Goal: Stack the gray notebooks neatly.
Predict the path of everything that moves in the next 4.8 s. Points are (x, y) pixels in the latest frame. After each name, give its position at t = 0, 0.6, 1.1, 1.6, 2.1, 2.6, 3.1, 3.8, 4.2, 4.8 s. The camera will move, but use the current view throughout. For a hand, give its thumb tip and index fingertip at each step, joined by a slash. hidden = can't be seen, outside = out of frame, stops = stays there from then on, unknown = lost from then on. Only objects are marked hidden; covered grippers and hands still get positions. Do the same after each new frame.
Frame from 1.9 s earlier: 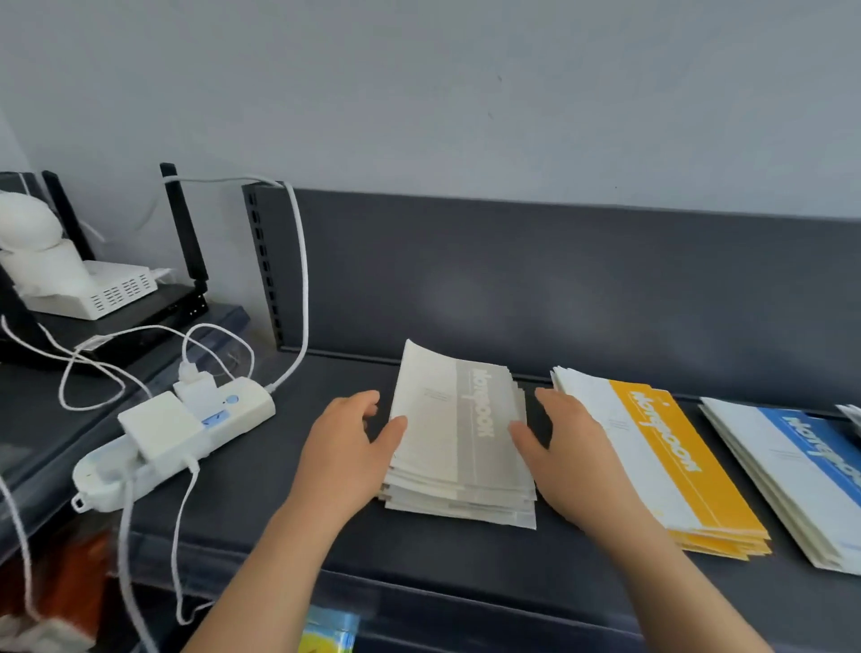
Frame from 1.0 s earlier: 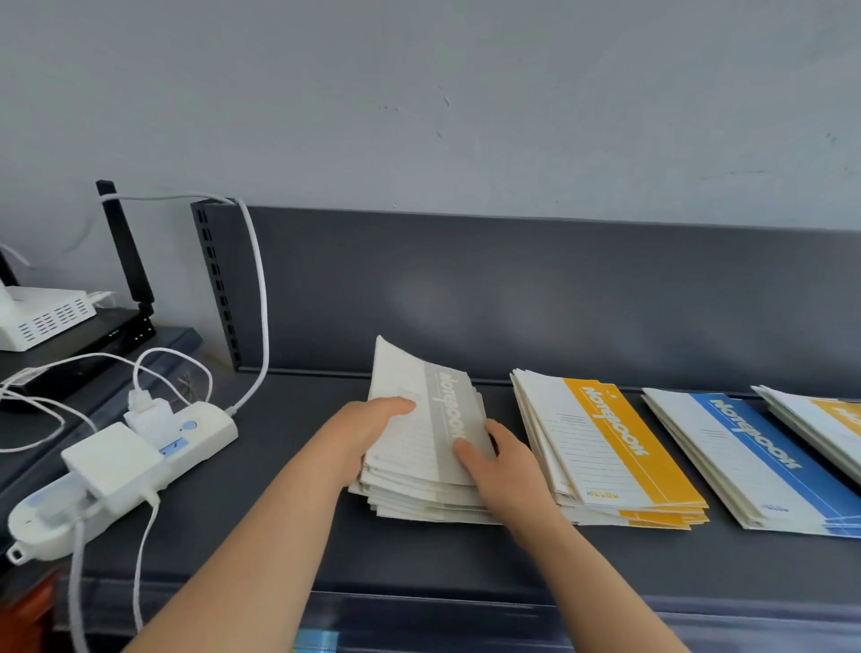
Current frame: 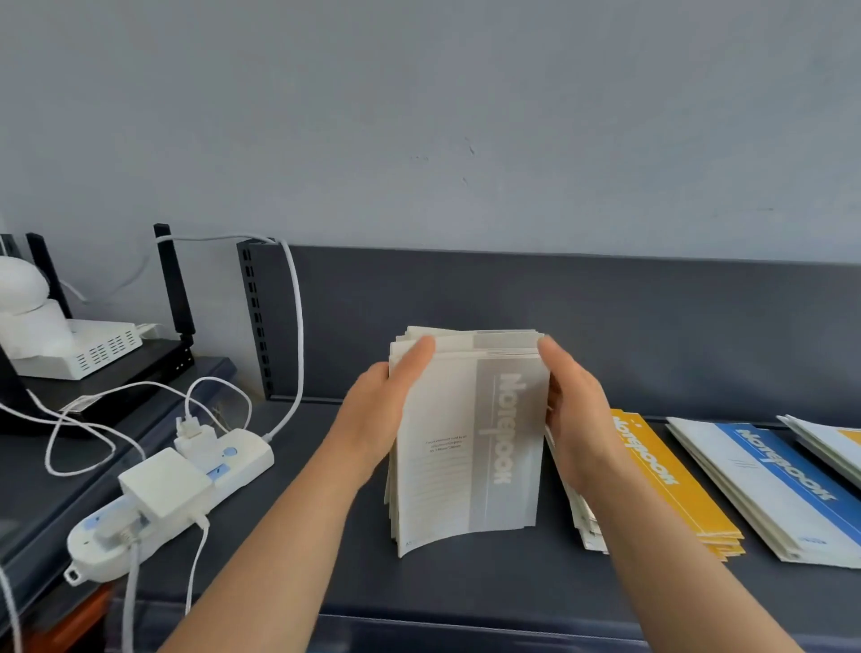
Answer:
stack of gray notebooks: (468, 442) (472, 443) (469, 432) (465, 433) (463, 441) (475, 440) (473, 432) (436, 436) (415, 453) (417, 457)
left hand: (442, 336)/(450, 365) (468, 420)/(432, 393) (473, 451)/(417, 384) (464, 434)/(438, 387) (458, 432)/(431, 372) (470, 436)/(425, 369) (452, 472)/(426, 418) (414, 450)/(403, 452) (402, 462)/(372, 469) (389, 423)/(360, 451)
right hand: (533, 343)/(510, 355) (504, 391)/(501, 392) (482, 444)/(505, 401) (493, 352)/(502, 279) (499, 368)/(482, 323) (525, 411)/(497, 388) (506, 437)/(501, 427) (469, 462)/(474, 483) (453, 466)/(465, 492) (476, 445)/(493, 441)

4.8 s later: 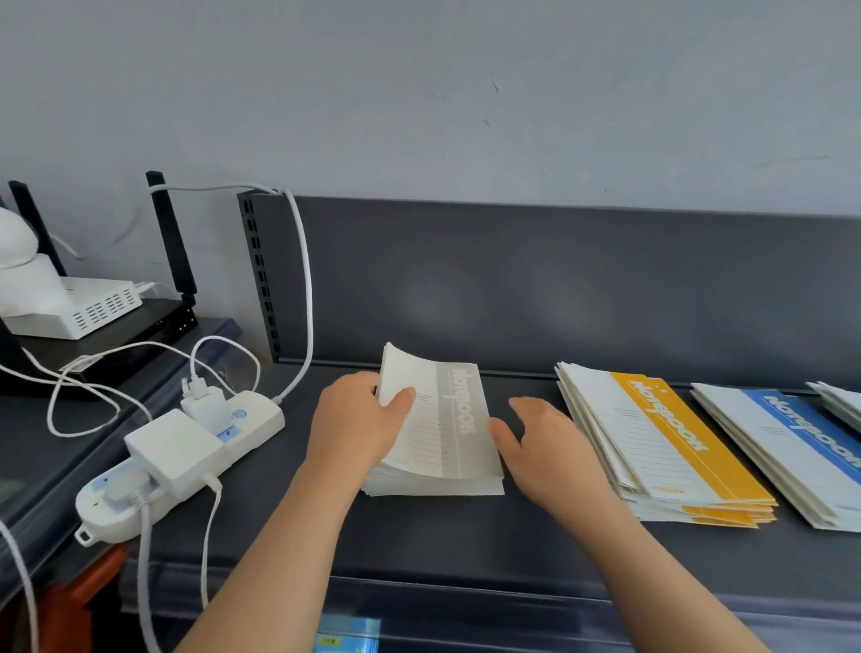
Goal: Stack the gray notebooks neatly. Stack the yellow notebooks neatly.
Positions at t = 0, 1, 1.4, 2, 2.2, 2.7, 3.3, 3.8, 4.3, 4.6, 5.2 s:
stack of yellow notebooks: (657, 442) (660, 440) (684, 417) (756, 395) (731, 405) (739, 402) (713, 401) (714, 397) (691, 395) (659, 398) (624, 438)
left hand: (408, 386)/(378, 414) (641, 413)/(615, 416) (678, 403)/(648, 394) (751, 271)/(665, 298) (681, 285)/(651, 320) (690, 376)/(647, 330) (701, 385)/(628, 340) (697, 393)/(630, 346) (649, 436)/(626, 391) (613, 415)/(592, 409) (581, 433)/(573, 457)
right hand: (500, 409)/(516, 406) (681, 425)/(684, 413) (701, 398)/(709, 380) (798, 281)/(766, 284) (756, 288)/(746, 311) (751, 362)/(762, 344) (802, 316)/(815, 230) (783, 392)/(762, 323) (718, 422)/(705, 401) (687, 411)/(680, 406) (644, 433)/(648, 452)

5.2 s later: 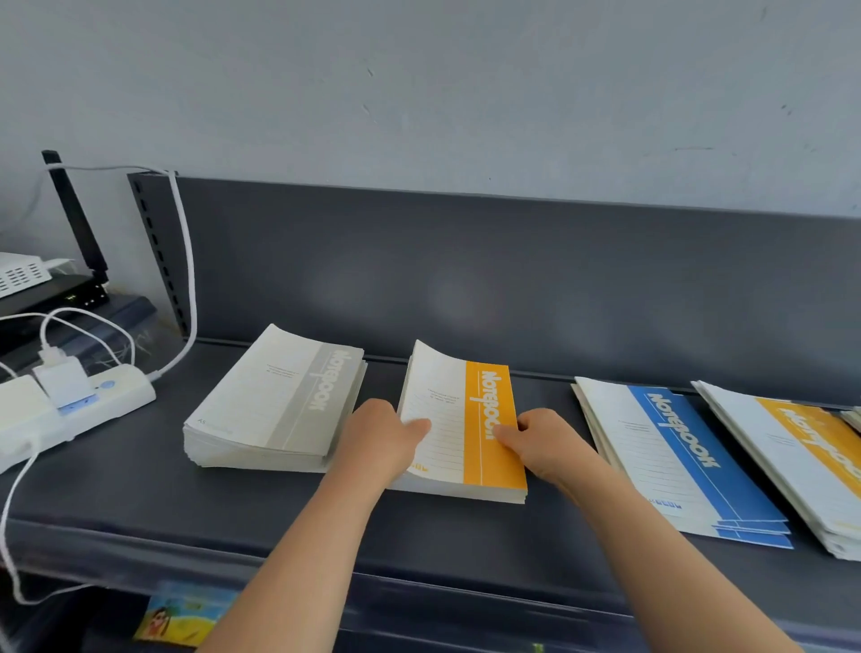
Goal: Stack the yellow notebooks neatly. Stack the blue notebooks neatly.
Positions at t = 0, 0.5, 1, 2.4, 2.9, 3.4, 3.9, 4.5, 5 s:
stack of blue notebooks: (670, 455) (670, 455) (670, 455) (739, 408) (711, 402) (672, 391) (636, 444) (634, 451) (634, 451)
left hand: (420, 418)/(397, 440) (485, 374)/(464, 356) (621, 429)/(595, 412) (690, 307)/(658, 308) (655, 372)/(632, 346) (608, 407)/(594, 386) (584, 431)/(572, 440) (631, 413)/(605, 390) (804, 438)/(758, 426)
right hand: (493, 423)/(501, 441) (578, 400)/(589, 413) (678, 447)/(679, 434) (795, 324)/(778, 321) (725, 394)/(727, 382) (705, 440)/(704, 428) (679, 461)/(688, 465) (703, 443)/(700, 425) outside

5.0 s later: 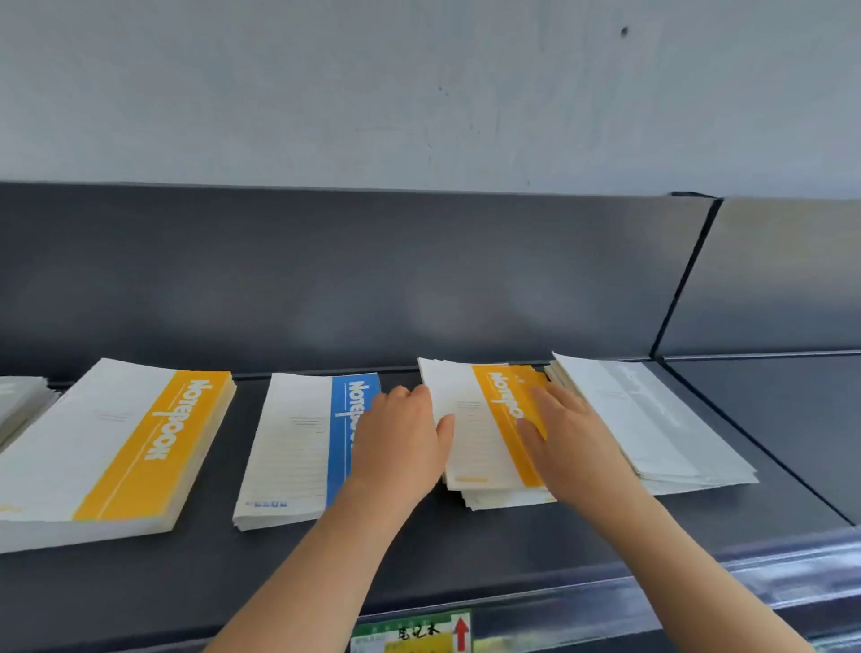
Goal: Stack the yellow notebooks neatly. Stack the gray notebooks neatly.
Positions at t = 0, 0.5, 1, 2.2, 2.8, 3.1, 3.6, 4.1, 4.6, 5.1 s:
stack of yellow notebooks: (491, 431) (501, 425) (495, 386) (518, 372) (504, 376) (497, 408) (487, 427) stops
left hand: (451, 404)/(430, 398) (470, 404)/(453, 407) (472, 387)/(460, 360) (465, 338)/(451, 305) (453, 393)/(443, 369) (452, 406)/(446, 404) (449, 415)/(432, 426) (475, 383)/(456, 370) (620, 391)/(588, 385) (622, 399)/(585, 398)
right hand: (522, 414)/(527, 409) (519, 421)/(518, 397) (517, 383)/(540, 349) (549, 343)/(556, 329) (536, 394)/(541, 374) (532, 404)/(526, 396) (522, 418)/(525, 409) (537, 396)/(538, 375) (675, 399)/(680, 393) (681, 418)/(679, 411)

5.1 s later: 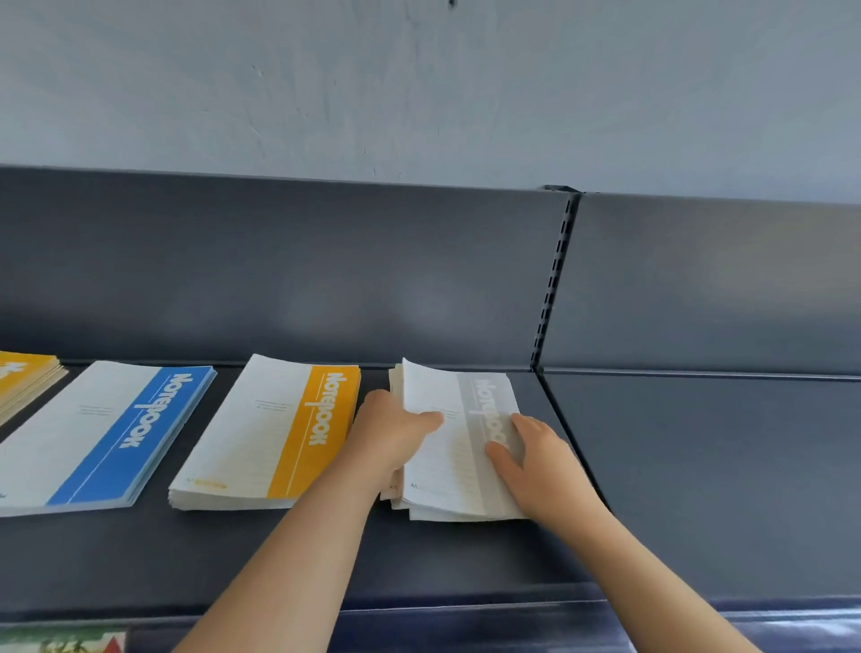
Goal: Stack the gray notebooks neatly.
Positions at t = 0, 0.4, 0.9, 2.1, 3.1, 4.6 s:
stack of gray notebooks: (460, 442) (479, 424) (513, 391) (510, 384) (506, 386) (496, 432)
left hand: (435, 410)/(407, 407) (458, 412)/(453, 391) (503, 386)/(461, 337) (469, 392)/(455, 341) (473, 355)/(458, 319) (459, 413)/(437, 435)
right hand: (493, 436)/(507, 428) (502, 422)/(519, 397) (547, 398)/(547, 361) (540, 413)/(545, 379) (552, 377)/(547, 335) (535, 427)/(548, 439)

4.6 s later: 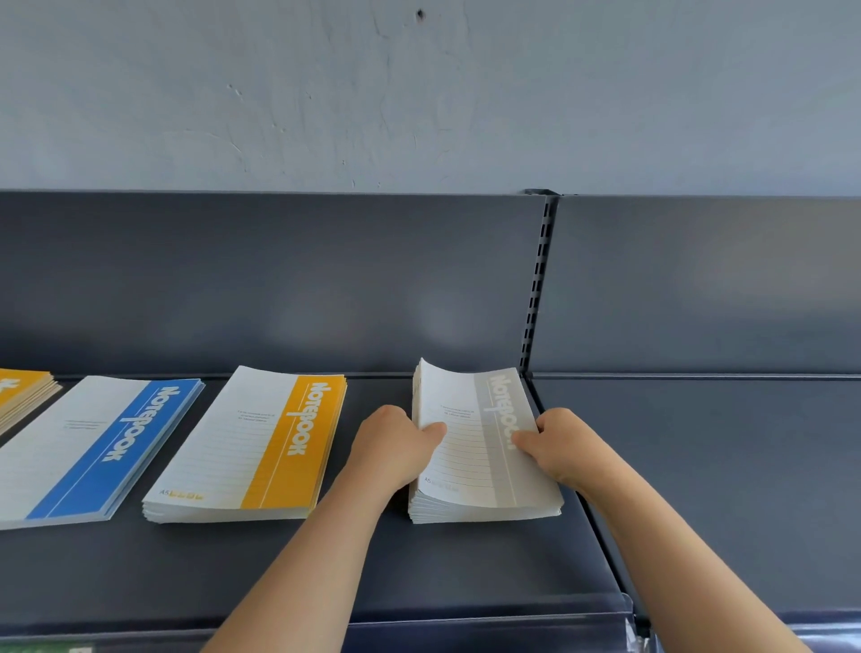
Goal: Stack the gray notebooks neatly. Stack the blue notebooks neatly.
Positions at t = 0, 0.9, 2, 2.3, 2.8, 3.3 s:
stack of blue notebooks: (89, 447) (89, 447) (89, 447) (89, 447) (97, 448) (107, 447)
stack of gray notebooks: (480, 440) (477, 439) (502, 433) stops
left hand: (438, 421)/(415, 443) (427, 419)/(433, 432) (224, 445)/(229, 419) (105, 459)/(110, 420) (8, 452)/(10, 431) (16, 453)/(15, 446)
right hand: (518, 434)/(531, 446) (520, 444)/(525, 453) (326, 438)/(351, 397) (200, 447)/(240, 400) (88, 446)/(88, 455) (99, 445)/(113, 452)

